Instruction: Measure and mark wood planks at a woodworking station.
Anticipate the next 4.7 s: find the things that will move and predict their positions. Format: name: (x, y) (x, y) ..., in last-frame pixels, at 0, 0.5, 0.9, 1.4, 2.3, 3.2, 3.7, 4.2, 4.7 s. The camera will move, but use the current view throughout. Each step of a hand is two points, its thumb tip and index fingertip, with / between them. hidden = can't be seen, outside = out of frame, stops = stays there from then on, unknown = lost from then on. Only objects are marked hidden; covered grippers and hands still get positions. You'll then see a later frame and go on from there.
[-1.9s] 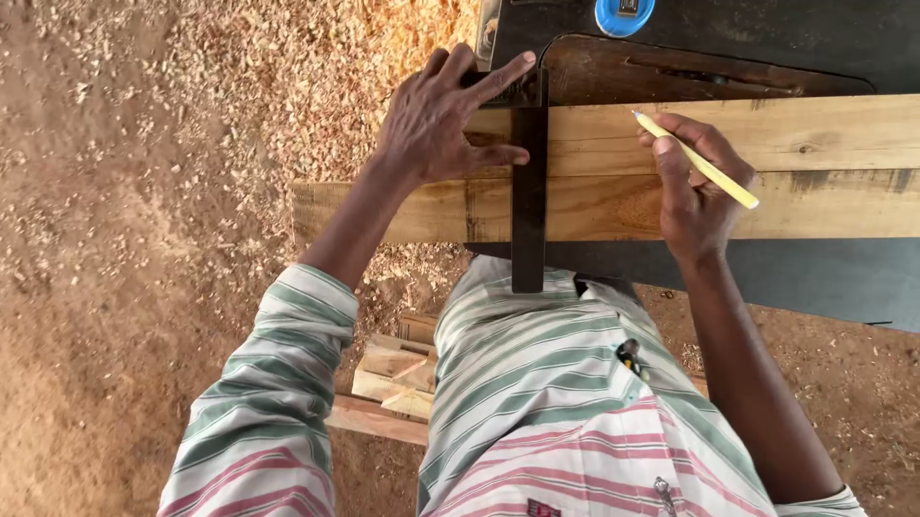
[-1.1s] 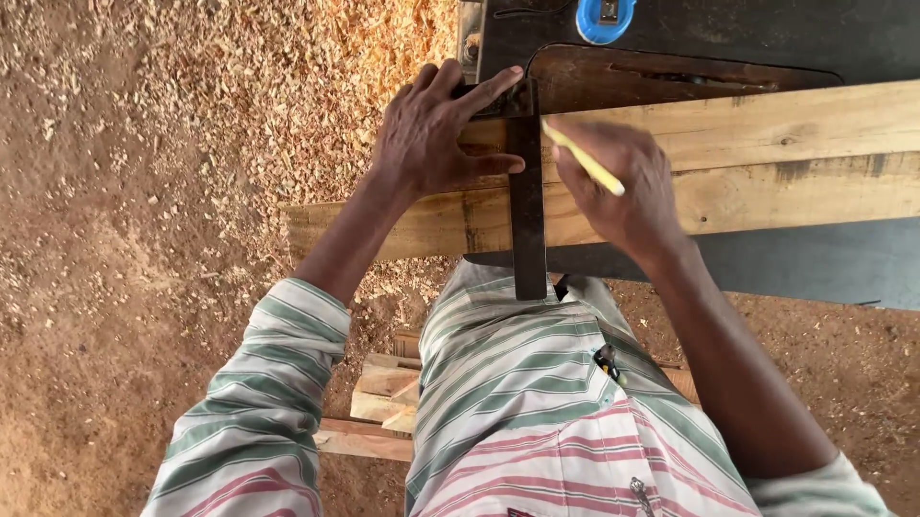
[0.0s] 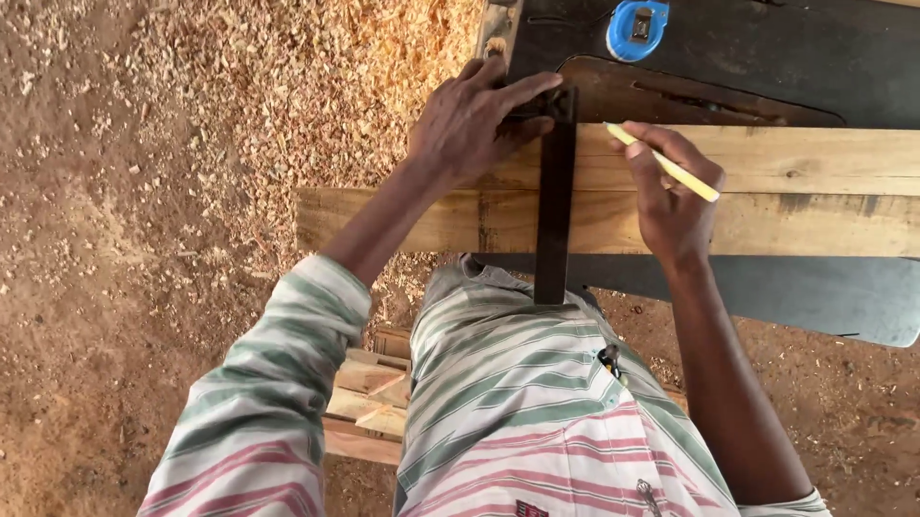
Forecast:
black metal try square: (556, 180) (551, 181) (546, 186) (546, 187) (551, 172) (450, 161) (413, 149) (437, 89) outside
yellow pencil: (663, 162) (635, 172) (583, 164) (567, 160) (564, 234) outside outside outside outside
light wooden plank with a crack: (740, 159) (740, 159) (740, 159) (740, 159) (740, 159) (740, 159) (664, 192) (728, 144) (683, 130)
left hand: (550, 134)/(549, 73) (545, 128)/(536, 80) (532, 118)/(536, 79) (537, 113)/(540, 76) (539, 112)/(540, 74) (403, 140)/(387, 119) (379, 151)/(371, 173) (400, 46)/(406, 47) outside
right hand: (633, 147)/(626, 129) (604, 158)/(599, 145) (550, 155)/(555, 131) (544, 148)/(546, 131) (536, 215)/(534, 193) outside outside outside outside

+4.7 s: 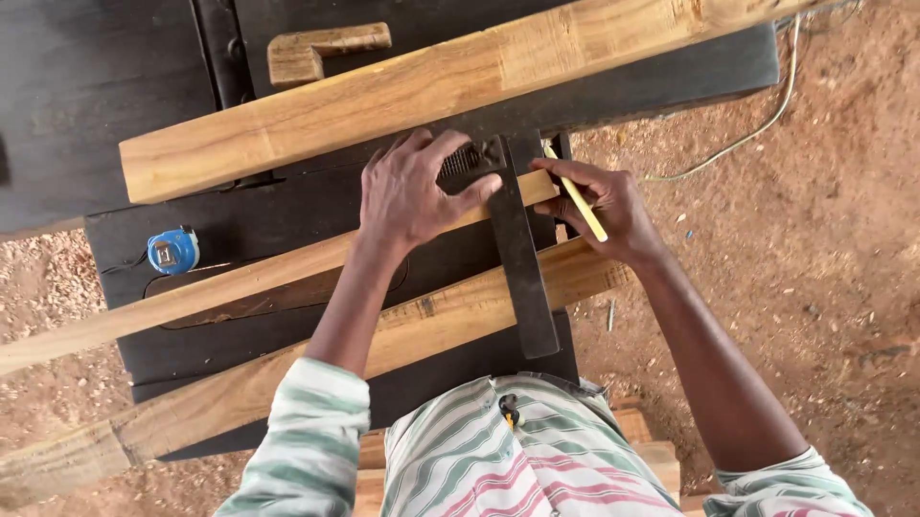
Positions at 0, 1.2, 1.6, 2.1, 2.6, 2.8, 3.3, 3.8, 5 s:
black metal try square: (510, 227) (523, 222) (469, 233) (165, 307) (197, 331) (195, 332) (186, 336) (196, 335) (216, 326)
yellow pencil: (578, 197) (572, 197) (588, 184) (434, 221) (299, 259) (253, 294) (170, 310) (253, 272) (246, 299)
light wooden plank with a crack: (287, 267) (270, 276) (281, 279) (403, 222) (353, 227) (408, 204) (399, 206) (383, 216) (416, 201)
left hand: (495, 185)/(463, 146) (511, 214)/(474, 132) (441, 209)/(403, 159) (124, 287)/(87, 253) (168, 318)/(148, 261) (163, 320)/(149, 260) (158, 318)/(135, 264) (167, 316)/(142, 267) (196, 313)/(155, 259)
right hand: (541, 205)/(539, 163) (539, 191)/(534, 173) (539, 187)/(528, 167) (434, 240)/(400, 207) (280, 246)/(282, 210) (218, 275)/(227, 257) (144, 309)/(144, 292) (249, 304)/(229, 263) (216, 297)/(221, 274)

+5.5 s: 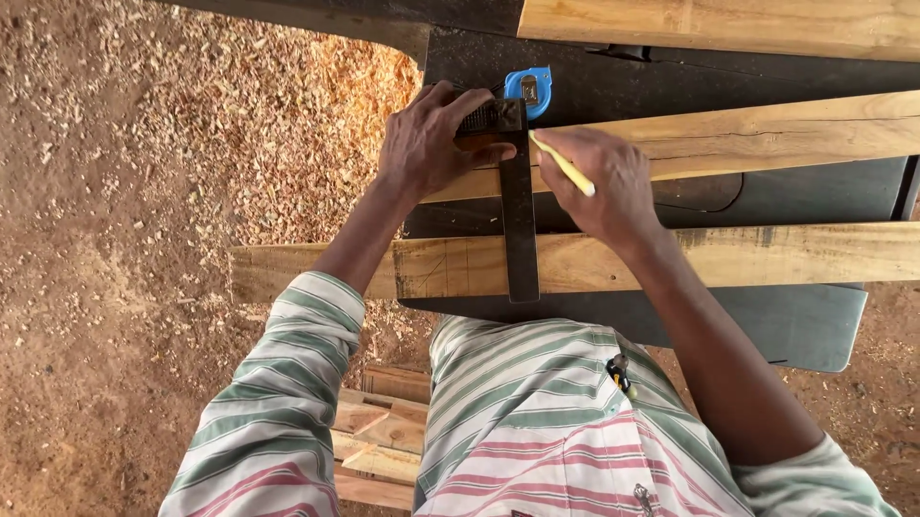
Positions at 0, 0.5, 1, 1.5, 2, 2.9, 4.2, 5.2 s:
black metal try square: (516, 187) (516, 185) (736, 181) (858, 184) (899, 187) (909, 185) (593, 230) (848, 194)
yellow pencil: (562, 164) (755, 140) outside outside outside outside outside outside
light wooden plank with a crack: (712, 141) (700, 145) (636, 164) (643, 157) (694, 165) (666, 161) (699, 179) (630, 184)
blue tape measure: (528, 90) (528, 90) (528, 90) (528, 90) (528, 90) (528, 90) outside outside
left hand: (511, 163)/(484, 94) (514, 164)/(486, 100) (747, 127)/(686, 90) (880, 138)/(834, 92) (919, 166)/(883, 97) outside/(894, 91) (540, 202)/(506, 187) (855, 143)/(816, 101)
right hand: (543, 153)/(541, 139) (701, 166)/(722, 124) outside outside outside outside outside (910, 185)/outside

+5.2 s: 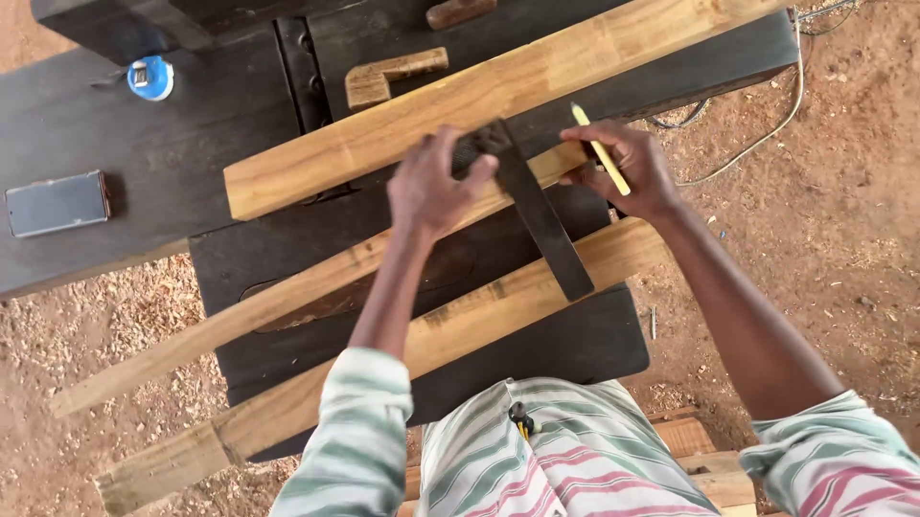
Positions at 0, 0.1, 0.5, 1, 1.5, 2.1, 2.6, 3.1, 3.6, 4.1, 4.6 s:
black metal try square: (528, 198) (549, 203) (561, 201) (559, 201) (552, 201) (269, 301) (315, 316) (330, 310) (326, 308) (301, 317) (283, 316)
yellow pencil: (601, 149) (603, 151) (641, 139) (646, 134) (608, 180) (416, 238) (375, 260) (340, 277) (299, 298) (400, 265) (382, 275)
light wooden plank with a crack: (331, 276) (328, 274) (342, 271) (343, 274) (326, 280) (431, 225) (373, 241) (436, 209) (426, 208) (441, 229) (436, 238)
left hand: (490, 164)/(461, 139) (529, 166)/(490, 141) (545, 184)/(507, 117) (544, 188)/(506, 119) (534, 187)/(493, 122) (217, 269)/(206, 273) (286, 298)/(268, 251) (306, 301)/(280, 240) (302, 299)/(277, 241) (259, 290)/(251, 274) (225, 322)/(213, 309)
right hand: (572, 169)/(567, 137) (572, 168)/(566, 138) (606, 135)/(594, 105) (601, 133)/(594, 129) (576, 188)/(572, 185) (415, 248)/(401, 223) (393, 228)/(397, 193) (354, 244)/(353, 235) (303, 286)/(313, 272) (420, 268)/(400, 242) (395, 285)/(387, 257)

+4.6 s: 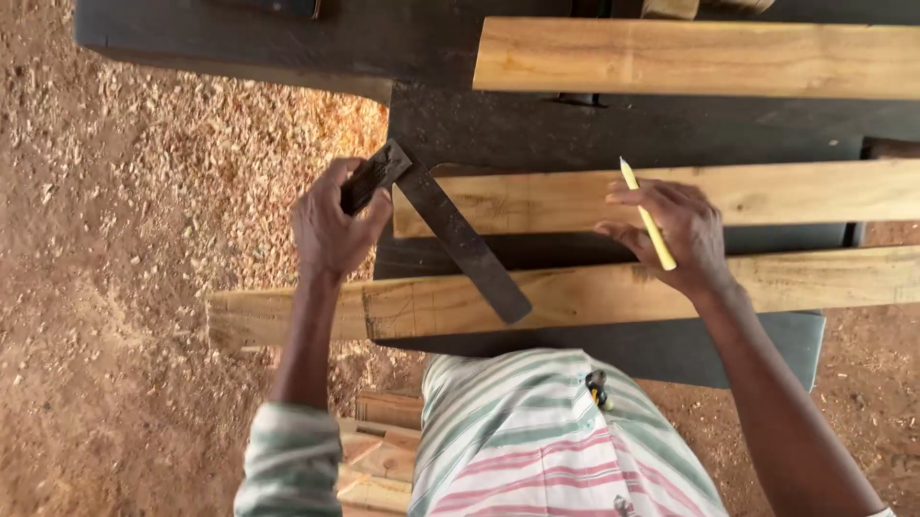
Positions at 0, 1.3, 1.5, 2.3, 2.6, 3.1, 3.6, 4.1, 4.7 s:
black metal try square: (443, 218) hidden hidden outside stops
yellow pencil: (647, 214) outside outside hidden hidden hidden hidden hidden hidden
light wooden plank with a crack: (676, 198) (685, 190) (708, 160) (615, 208) (541, 199) (500, 215) (487, 216) (488, 215) (498, 188)
dark wooden marking gauge: hidden outside outside (712, 173) (557, 196) (382, 217) (347, 219) (369, 223) (588, 188)
left hand: (385, 200)/(369, 181) (654, 216)/(638, 156) (678, 152)/(640, 145) (497, 193)/(484, 170) (332, 175)/(331, 180) (284, 195)/(326, 181) (279, 202)/(313, 178) (273, 206)/(310, 180) (292, 168)/(313, 163)
right hand: (605, 231)/(616, 198) outside outside (722, 167)/(681, 154) (590, 169)/(550, 153) (429, 239)/(400, 215) (395, 243)/(373, 212) (420, 244)/(399, 215) (602, 103)/(614, 140)

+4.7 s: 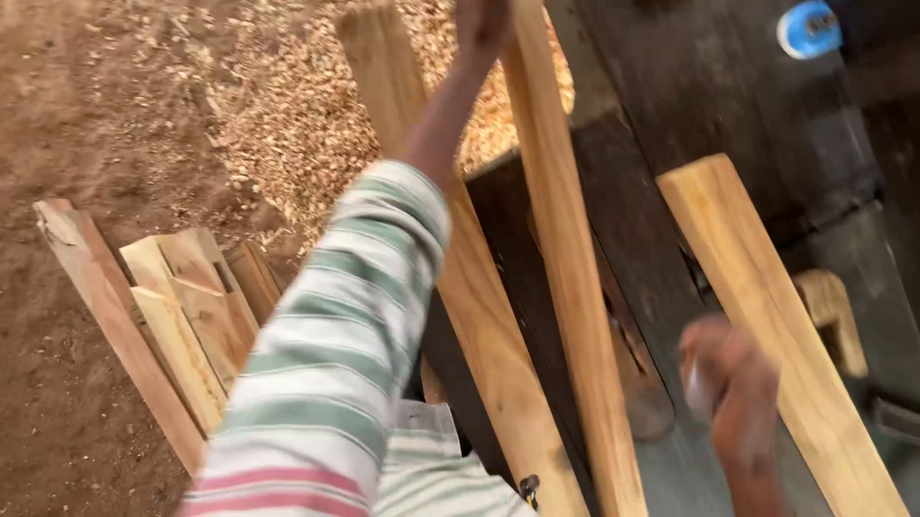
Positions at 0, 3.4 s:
light wooden plank with a crack: (572, 258) (620, 353)
dark wooden marking gauge: (700, 376) outside
left hand: (519, 16)/(524, 42) (636, 314)/(573, 270)
right hand: (741, 336)/(697, 362) outside

